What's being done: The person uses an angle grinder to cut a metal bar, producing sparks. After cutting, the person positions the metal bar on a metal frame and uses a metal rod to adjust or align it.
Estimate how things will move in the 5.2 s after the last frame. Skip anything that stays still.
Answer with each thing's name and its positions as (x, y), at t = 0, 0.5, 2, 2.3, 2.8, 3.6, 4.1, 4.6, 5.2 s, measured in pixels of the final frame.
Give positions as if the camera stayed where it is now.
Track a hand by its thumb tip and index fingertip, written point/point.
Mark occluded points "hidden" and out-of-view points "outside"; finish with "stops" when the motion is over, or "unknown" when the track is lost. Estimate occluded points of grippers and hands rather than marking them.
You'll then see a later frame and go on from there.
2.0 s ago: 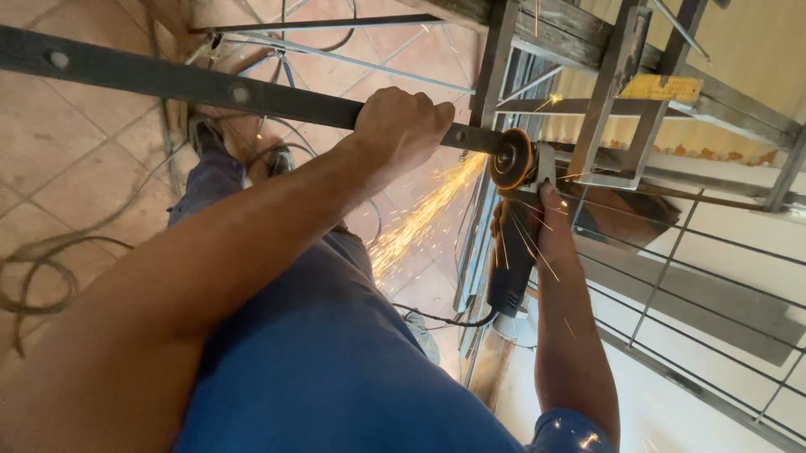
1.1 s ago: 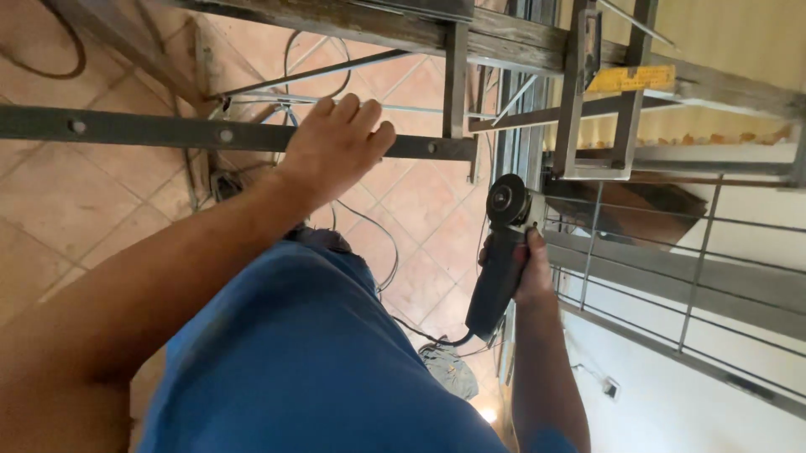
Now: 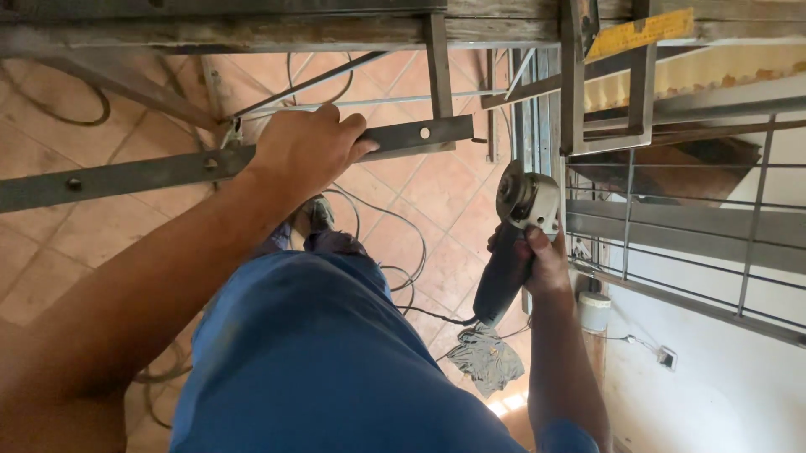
angle grinder: (514, 239) (504, 215) (510, 162) (509, 216) (501, 251) (495, 249) (409, 154) (409, 138) (511, 169)
flat metal bar with holes: (212, 165) (227, 188) (225, 184) (230, 181) (292, 19) (92, 166) (78, 194) (258, 164) (257, 168)
left hand: (366, 143)/(348, 132) (374, 144)/(350, 135) (360, 167)/(357, 154) (379, 160)/(357, 139) (332, 54)/(298, 11) outside outside (103, 195)/(131, 202) (399, 162)/(399, 129)
right hand: (513, 215)/(520, 188) (484, 240)/(525, 193) (501, 196)/(533, 145) (493, 241)/(521, 198) (484, 260)/(505, 227) (521, 245)/(510, 266) (435, 150)/(391, 137) (401, 102)/(431, 56) (527, 147)/(499, 156)

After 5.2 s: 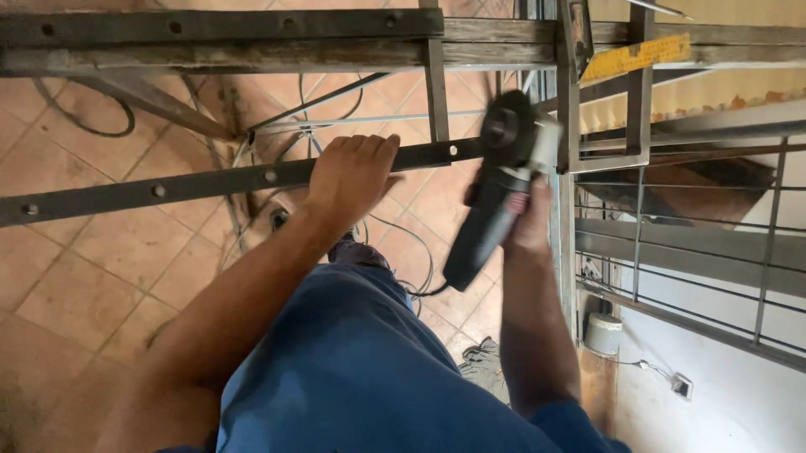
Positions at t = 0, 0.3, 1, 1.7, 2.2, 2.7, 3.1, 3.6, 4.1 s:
angle grinder: (501, 184) (535, 239) (523, 231) (506, 225) (508, 228) (507, 227) (509, 231) (507, 227) (506, 223)
flat metal bar with holes: (258, 177) (222, 186) (227, 188) stops
left hand: (394, 175)/(395, 143) (340, 186)/(340, 153) (395, 170)/(393, 158) stops
right hand: (516, 163)/(490, 170) (570, 215)/(536, 209) (528, 190)/(513, 193) (503, 176)/(499, 197) (508, 185)/(502, 194) (504, 183)/(498, 198) (513, 190)/(503, 193) (516, 187)/(493, 202) (519, 184)/(490, 203)

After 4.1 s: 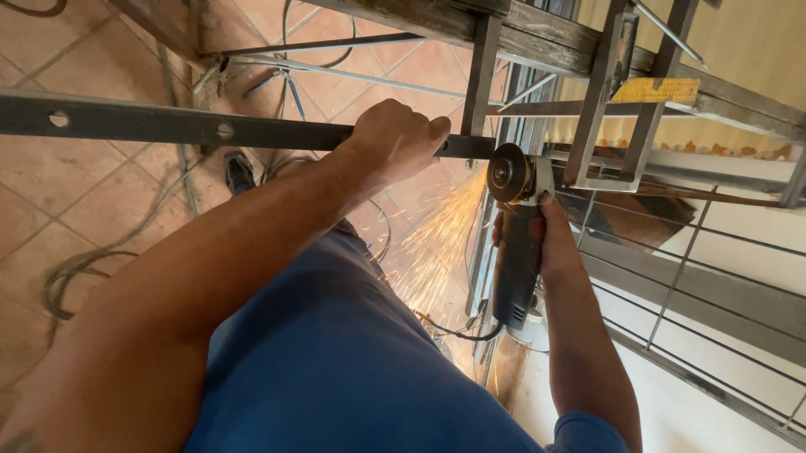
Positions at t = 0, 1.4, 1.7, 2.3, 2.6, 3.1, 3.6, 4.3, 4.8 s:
right hand: (543, 193)/(506, 204) (538, 193)/(506, 202) (528, 191)/(508, 199) (524, 186)/(505, 205) (523, 189)/(512, 196) (527, 187)/(507, 197) (523, 186)/(509, 195) (537, 193)/(510, 200) (536, 180)/(499, 195)

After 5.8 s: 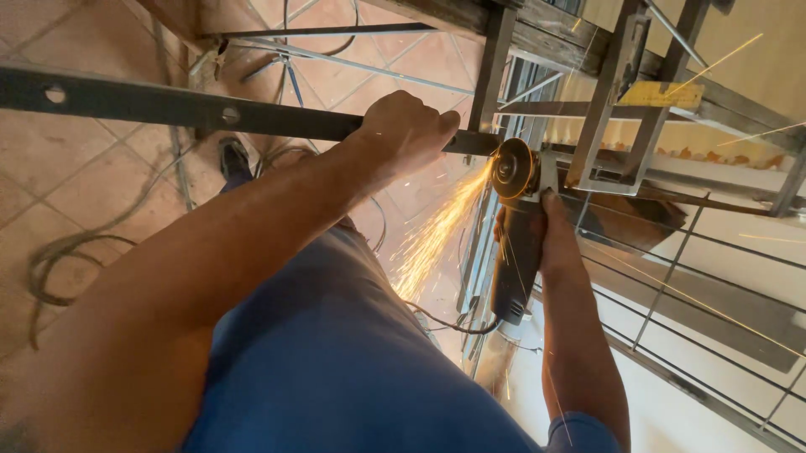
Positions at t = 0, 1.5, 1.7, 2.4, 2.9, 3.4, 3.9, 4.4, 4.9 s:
right hand: (530, 188)/(512, 188) (527, 176)/(514, 193) (524, 177)/(510, 195) (532, 182)/(524, 185) (537, 184)/(517, 190) (535, 187)/(514, 195) (534, 181)/(511, 186) (536, 181)/(510, 195) (532, 167)/(515, 196)

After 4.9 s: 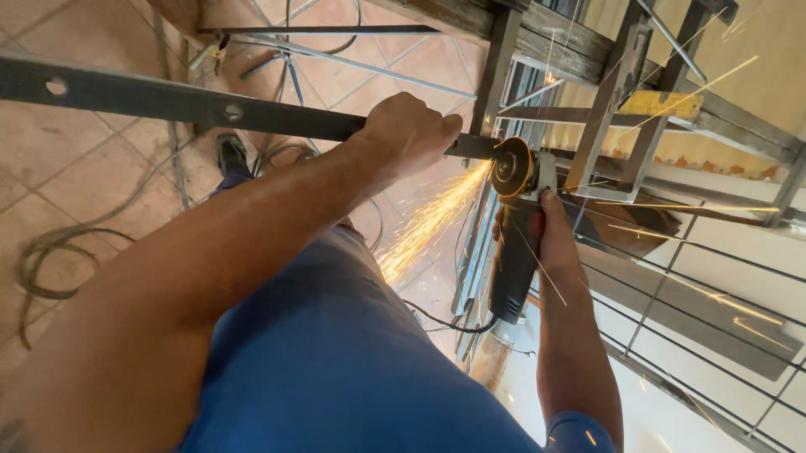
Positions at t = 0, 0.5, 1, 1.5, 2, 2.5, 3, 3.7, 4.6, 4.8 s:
angle grinder: (520, 223) (520, 222) (519, 222) (519, 221) (520, 217) (515, 230) (511, 239) (530, 235) (544, 187) (548, 174)
left hand: (430, 149)/(435, 130) (430, 150)/(432, 136) (428, 144)/(433, 134) (430, 151)/(435, 131) (431, 149)/(430, 133) (430, 156)/(447, 119) (441, 132)/(424, 125) (432, 148)/(427, 119) (424, 142)/(424, 123) (421, 141)/(424, 122)
right hand: (532, 174)/(514, 203) (529, 184)/(515, 198) (532, 179)/(518, 193) (533, 185)/(511, 191) (529, 172)/(514, 184) (542, 193)/(510, 213) (541, 213)/(500, 219) (509, 236)/(554, 204) (524, 210)/(570, 168) (529, 203)/(572, 154)

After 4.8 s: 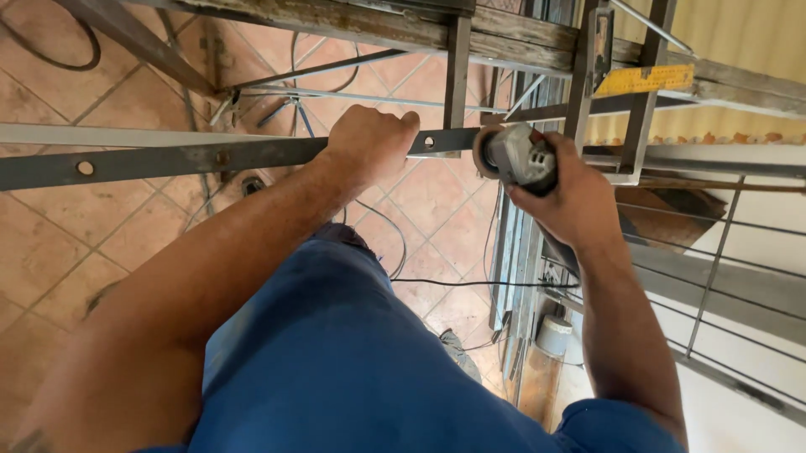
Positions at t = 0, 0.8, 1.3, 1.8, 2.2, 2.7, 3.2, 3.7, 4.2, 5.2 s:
angle grinder: (524, 166) (491, 254) (537, 267) outside outside outside outside hidden outside outside
flat metal bar with holes: (225, 157) (232, 147) (247, 139) stops
left hand: (397, 153)/(397, 135) (417, 176)/(410, 129) (488, 279)/(477, 244) (331, 437)/(375, 397) outside outside outside outside outside (80, 230)/(51, 190)
right hand: (509, 197)/(545, 143) (476, 253)/(505, 209) (542, 280)/(536, 241) outside/(450, 443) outside outside outside outside outside (75, 344)/(83, 321)

